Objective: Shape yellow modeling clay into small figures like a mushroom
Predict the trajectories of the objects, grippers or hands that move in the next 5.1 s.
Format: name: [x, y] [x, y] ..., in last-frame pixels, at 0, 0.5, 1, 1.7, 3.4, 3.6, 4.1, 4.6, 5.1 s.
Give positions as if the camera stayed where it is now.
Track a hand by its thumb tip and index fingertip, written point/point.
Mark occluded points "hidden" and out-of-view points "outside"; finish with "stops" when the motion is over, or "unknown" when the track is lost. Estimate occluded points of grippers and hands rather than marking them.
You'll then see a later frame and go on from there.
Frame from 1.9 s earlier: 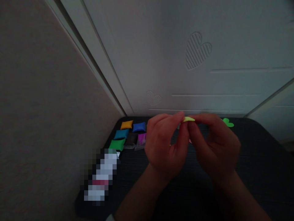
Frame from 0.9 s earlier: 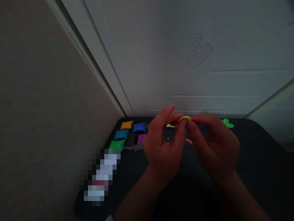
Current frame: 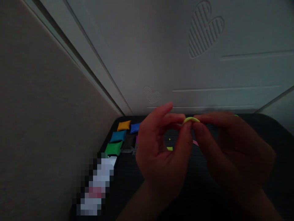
small piece of yellow modeling clay: [192, 120] [196, 120] [197, 123] [197, 124] [197, 123] [197, 124] stops
left hand: [189, 128]/[176, 106] [191, 132]/[178, 108] [190, 133]/[182, 112] [190, 136]/[185, 116] [193, 137]/[188, 114] [196, 137]/[187, 111] [195, 138]/[182, 112] [196, 135]/[184, 112] [196, 134]/[181, 112]
right hand: [193, 130]/[194, 121] [198, 129]/[198, 123] [197, 130]/[197, 126] [199, 134]/[198, 122] [200, 136]/[199, 120] [202, 135]/[206, 116] [202, 140]/[208, 121] [204, 138]/[212, 123] [201, 138]/[208, 123]

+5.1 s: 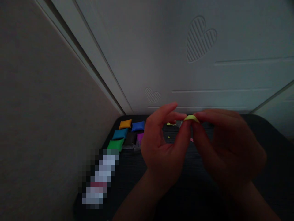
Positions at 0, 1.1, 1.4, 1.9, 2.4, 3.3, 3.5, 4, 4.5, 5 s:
small piece of yellow modeling clay: [191, 118] [189, 117] [190, 117] [191, 118] [190, 118] [189, 118] [191, 116] [191, 118] [200, 121] [197, 122]
left hand: [190, 125]/[178, 107] [190, 123]/[175, 106] [192, 124]/[175, 103] [191, 126]/[177, 105] [192, 126]/[170, 103] [187, 124]/[171, 104] [192, 127]/[170, 101] [188, 127]/[170, 105] [189, 135]/[183, 112] [190, 125]/[182, 102]
right hand: [194, 129]/[197, 114] [191, 129]/[196, 113] [192, 128]/[198, 114] [193, 128]/[196, 113] [193, 127]/[197, 115] [189, 131]/[197, 116] [193, 129]/[202, 115] [191, 129]/[201, 116] [197, 125]/[204, 113] [194, 124]/[194, 112]

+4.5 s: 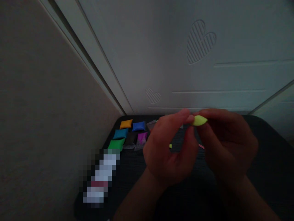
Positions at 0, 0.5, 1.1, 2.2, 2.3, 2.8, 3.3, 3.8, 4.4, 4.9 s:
small piece of yellow modeling clay: [199, 120] [197, 122] [192, 123] [188, 121] [188, 122] [187, 119] [185, 120] [188, 120] stops
left hand: [189, 134]/[183, 112] [190, 125]/[183, 103] [187, 123]/[178, 101] [185, 120]/[178, 103] stops
right hand: [197, 125]/[203, 113] [194, 124]/[193, 112] [192, 124]/[191, 119] [191, 124]/[187, 120] [191, 124]/[187, 119] [190, 121]/[185, 116] [188, 123]/[184, 120] [190, 123]/[185, 119] [190, 121]/[188, 116] [189, 122]/[187, 118]

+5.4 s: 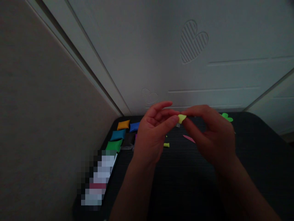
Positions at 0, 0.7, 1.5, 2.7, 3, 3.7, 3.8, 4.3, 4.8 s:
small piece of yellow modeling clay: [182, 118] [180, 119] [179, 121] [183, 125] [182, 127] [185, 129] [185, 128] [186, 126] [189, 121]
left hand: [178, 118]/[171, 103] [178, 117]/[172, 104] [177, 117]/[173, 104] [180, 122]/[175, 105] [181, 121]/[176, 106] [182, 121]/[181, 110] [182, 121]/[181, 110] [183, 121]/[181, 111] [184, 125]/[184, 116]
right hand: [184, 120]/[181, 117] [183, 121]/[181, 117] [183, 123]/[181, 119] [188, 127]/[187, 124] [187, 129]/[185, 123] [185, 132]/[186, 122] [185, 131]/[186, 123] [187, 127]/[186, 121] [190, 123]/[189, 115]

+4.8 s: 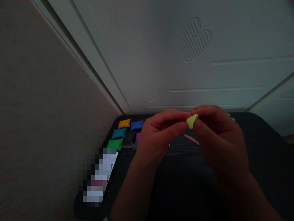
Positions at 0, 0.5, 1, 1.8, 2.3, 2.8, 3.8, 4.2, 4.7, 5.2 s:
small piece of yellow modeling clay: [192, 121] [190, 124] [189, 129] [186, 123] [185, 121] [185, 120] [187, 119] [185, 119] [186, 120] [184, 122]
left hand: [186, 125]/[187, 115] [187, 127]/[186, 119] [185, 122]/[183, 122] [181, 117]/[184, 117] [181, 115]/[183, 116] [182, 117]/[185, 114] [183, 116]/[185, 113] [182, 115]/[183, 114] [183, 115]/[187, 113] [183, 116]/[185, 117]
right hand: [192, 123]/[191, 114] [190, 127]/[192, 115] [190, 129]/[188, 123] [187, 124]/[187, 119] [188, 122]/[187, 118] [188, 122]/[189, 119] [190, 120]/[190, 116] [189, 122]/[190, 114] [190, 122]/[190, 116] [189, 124]/[187, 118]

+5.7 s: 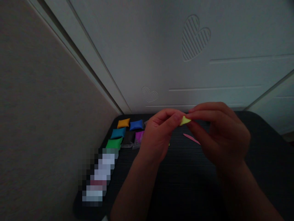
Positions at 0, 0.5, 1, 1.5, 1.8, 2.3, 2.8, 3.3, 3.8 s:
small piece of yellow modeling clay: [185, 120] [185, 120] [189, 123] [187, 123] [187, 121] [189, 123] [189, 126] [190, 127] [186, 125]
left hand: [182, 114]/[186, 114] [181, 113]/[184, 113] [182, 119]/[185, 115] [183, 119]/[184, 114] [183, 117]/[185, 113] [184, 120]/[186, 116] [186, 122]/[187, 118] [184, 122]/[188, 118] [183, 119]/[182, 118]
right hand: [188, 123]/[187, 118] [188, 121]/[187, 117] [188, 124]/[190, 119] [189, 124]/[188, 118] [189, 122]/[188, 117] [191, 123]/[192, 117] [190, 124]/[191, 121] [188, 126]/[191, 122] [187, 125]/[186, 119]

